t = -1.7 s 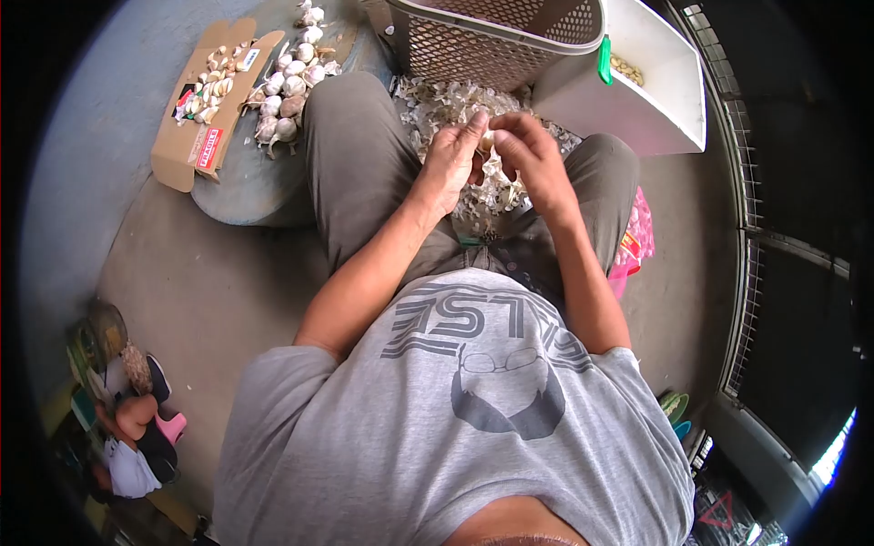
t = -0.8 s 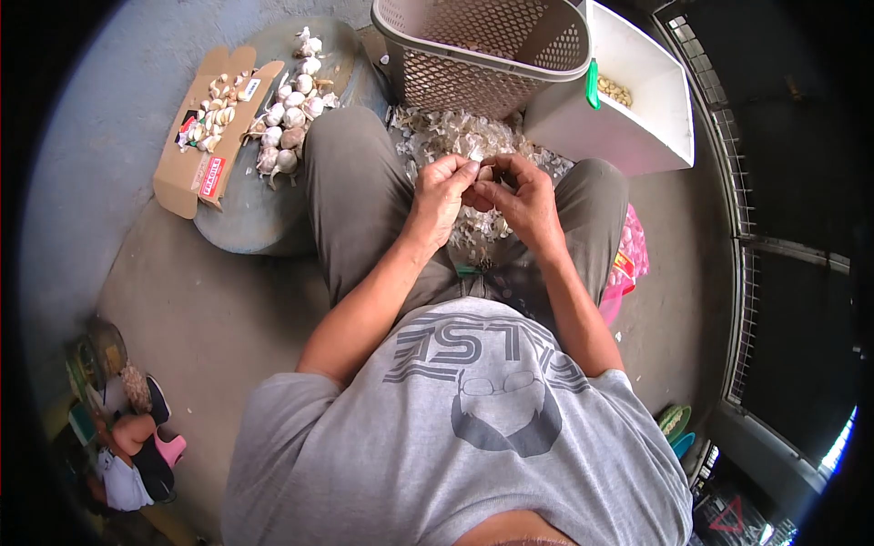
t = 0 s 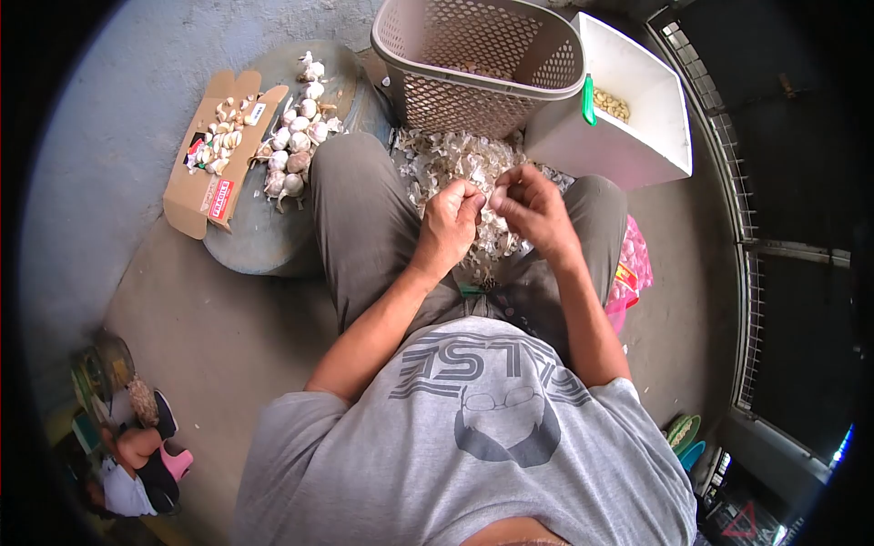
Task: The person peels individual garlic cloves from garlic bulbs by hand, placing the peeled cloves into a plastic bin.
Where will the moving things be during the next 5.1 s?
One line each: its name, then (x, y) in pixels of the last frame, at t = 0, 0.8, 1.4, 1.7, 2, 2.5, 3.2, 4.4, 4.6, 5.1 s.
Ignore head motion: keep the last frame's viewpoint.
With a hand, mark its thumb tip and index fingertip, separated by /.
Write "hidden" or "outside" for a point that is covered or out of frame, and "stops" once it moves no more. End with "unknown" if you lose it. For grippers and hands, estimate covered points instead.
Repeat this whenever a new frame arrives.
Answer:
garlic clove: (488, 202) (507, 232) (506, 231) (506, 218) (505, 202) (497, 205) (489, 204) hidden hidden hidden
left hand: (483, 194)/(483, 203) (507, 233)/(510, 213) (506, 233)/(503, 223) (491, 216)/(505, 200) (499, 199)/(500, 184) (496, 203)/(496, 202) (475, 189)/(482, 191) (489, 175)/(496, 173) (504, 193)/(513, 193) (514, 204)/(519, 205)
right hand: (493, 196)/(500, 184) (473, 382)/(485, 327) (495, 423)/(454, 383) (509, 202)/(504, 156) (506, 208)/(515, 175) (484, 227)/(500, 176) (500, 204)/(506, 200) (529, 115)/(521, 89) (514, 204)/(512, 180) (620, 343)/(625, 323)

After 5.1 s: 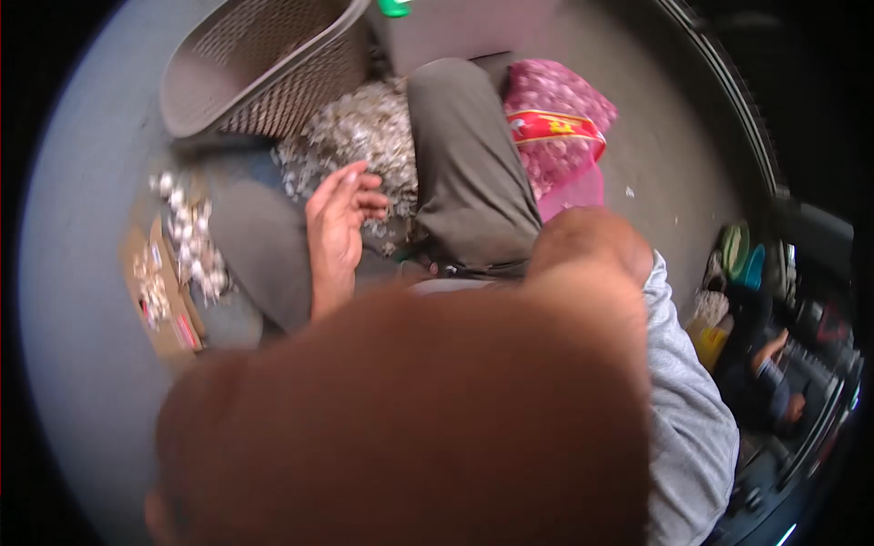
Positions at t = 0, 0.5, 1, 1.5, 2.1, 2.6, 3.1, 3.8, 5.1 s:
left hand: (351, 174)/(365, 165) (357, 171)/(367, 163) (362, 176)/(371, 170) (375, 139)/(381, 140) (350, 80)/(358, 79) (369, 105)/(375, 107) (377, 104)/(384, 104) (379, 115)/(385, 117) (421, 120)/(425, 110)
right hand: (407, 384)/(367, 382) (543, 181)/(536, 165) (569, 229)/(567, 227) (542, 168)/(541, 165) (548, 168)/(546, 166) (552, 144)/(551, 143) (564, 167)/(563, 167) (567, 140)/(566, 142) (600, 169)/(565, 156)

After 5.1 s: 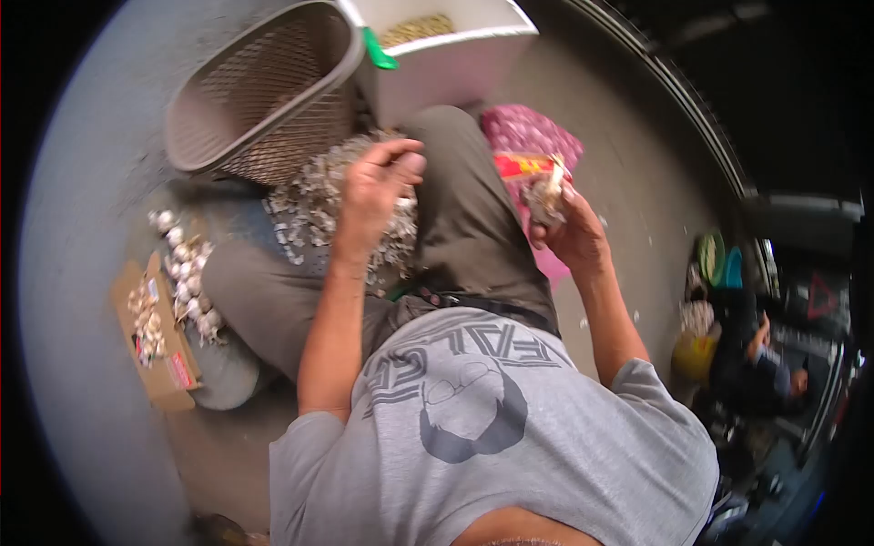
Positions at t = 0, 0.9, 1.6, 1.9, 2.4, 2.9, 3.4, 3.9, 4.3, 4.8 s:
garlic bulb with long stem: (546, 202) (288, 163) (273, 175) (258, 188) (264, 181) (260, 188) (275, 181) (285, 177) (290, 173) (282, 174)
left hand: (420, 156)/(421, 148) (297, 143)/(298, 132) (269, 162)/(278, 163) (244, 169)/(260, 165) (236, 156)/(267, 166) (229, 165)/(259, 172) (244, 157)/(265, 181) (273, 154)/(287, 160) (288, 155)/(301, 160) (268, 156)/(283, 161)
right hand: (571, 188)/(539, 183) (307, 146)/(302, 122) (285, 190)/(298, 186) (300, 202)/(319, 200) (286, 177)/(293, 172) (306, 211)/(324, 205) (282, 195)/(305, 193) (288, 182)/(305, 190) (293, 185)/(301, 192) (330, 167)/(331, 155)

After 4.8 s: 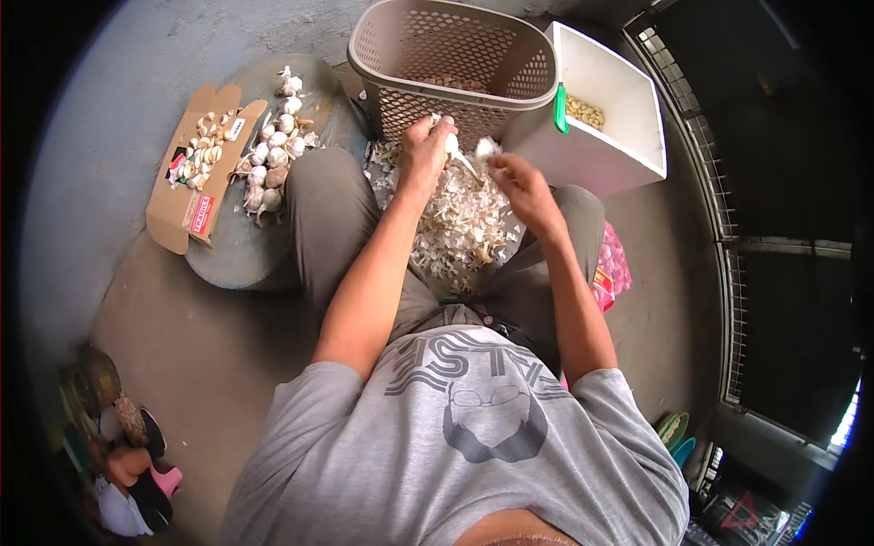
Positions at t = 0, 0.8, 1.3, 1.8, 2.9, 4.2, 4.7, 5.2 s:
garlic bulb with long stem: (448, 141) (485, 153) (479, 145) (474, 140) (458, 142) (453, 133) (402, 125) (436, 134)
left hand: (451, 119)/(455, 132) (451, 124)/(458, 141) (454, 132)/(461, 137) (451, 130)/(465, 140) (447, 117)/(469, 131) (462, 113)/(464, 122) (402, 103)/(408, 109) (439, 110)/(447, 124)
right hand: (493, 169)/(495, 160) (501, 158)/(501, 178) (505, 150)/(510, 168) (502, 145)/(510, 168) (467, 150)/(462, 171) (455, 148)/(456, 162) (426, 201)/(433, 202) (438, 138)/(438, 158)

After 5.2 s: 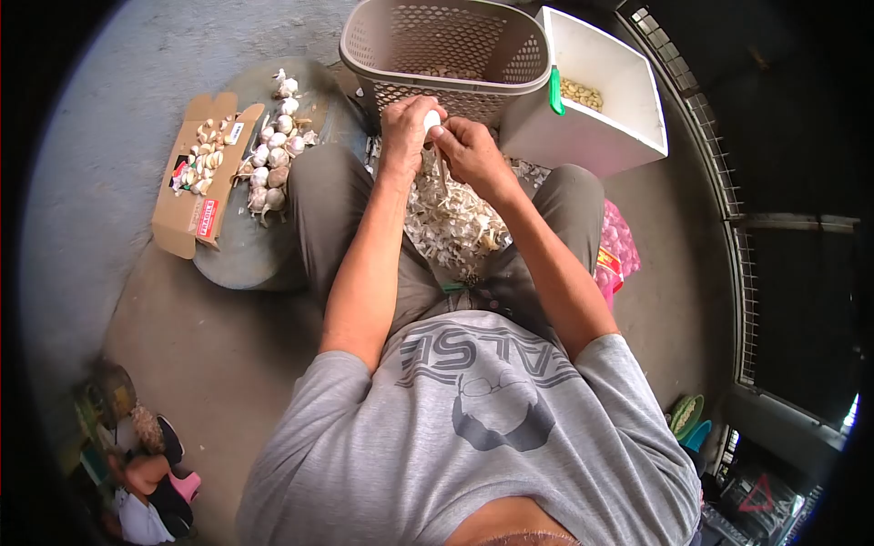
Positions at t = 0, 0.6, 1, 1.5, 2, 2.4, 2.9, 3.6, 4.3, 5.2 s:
garlic bulb with long stem: (430, 121) (422, 124) (441, 126) (437, 124) (443, 128) (443, 133) (465, 135) (464, 126) (444, 140) (451, 126)
left hand: (431, 98)/(441, 111) (421, 95)/(431, 109) (443, 105)/(448, 117) (431, 104)/(442, 116) (440, 101)/(445, 112) (425, 88)/(441, 114) (455, 100)/(459, 120) (458, 106)/(458, 126) (423, 101)/(434, 119) (440, 110)/(443, 123)
right hand: (432, 126)/(434, 145) (438, 198)/(444, 190) (444, 133)/(455, 123) (437, 129)/(444, 142) (463, 141)/(465, 125) (439, 126)/(440, 112) (473, 113)/(472, 124) (469, 111)/(463, 126) (456, 115)/(444, 132) (448, 129)/(452, 134)

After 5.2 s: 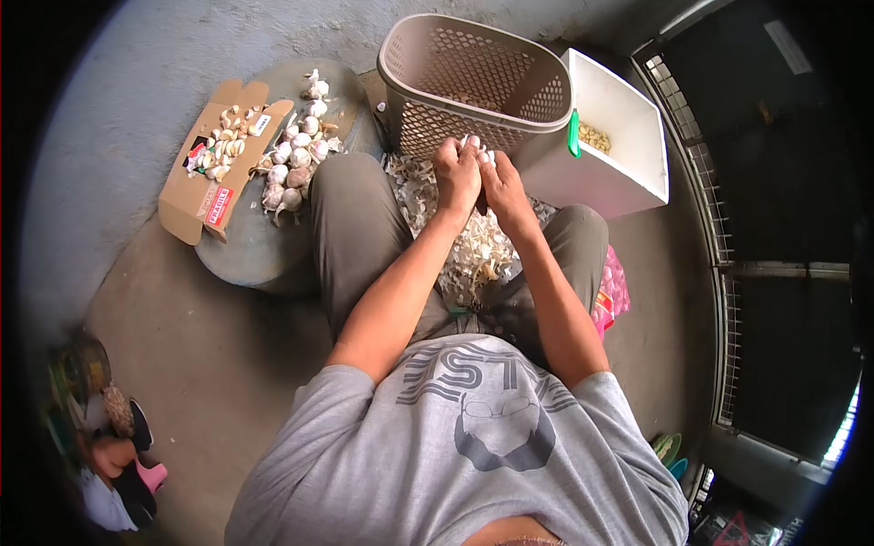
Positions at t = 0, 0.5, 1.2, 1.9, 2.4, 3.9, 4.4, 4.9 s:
garlic bulb with long stem: (481, 156) (491, 158) (485, 167) stops
left hand: (472, 138)/(473, 151) (488, 141)/(476, 154) (477, 141)/(475, 169) (481, 148)/(480, 170) (472, 149)/(475, 169) (473, 146)/(473, 163) (457, 144)/(468, 161) (476, 156)/(485, 163)
right hand: (479, 158)/(480, 164) (496, 150)/(475, 159) (498, 156)/(474, 179) (497, 159)/(484, 172) (491, 159)/(480, 171) (510, 158)/(491, 158) (504, 156)/(479, 167) (477, 172)/(496, 154)

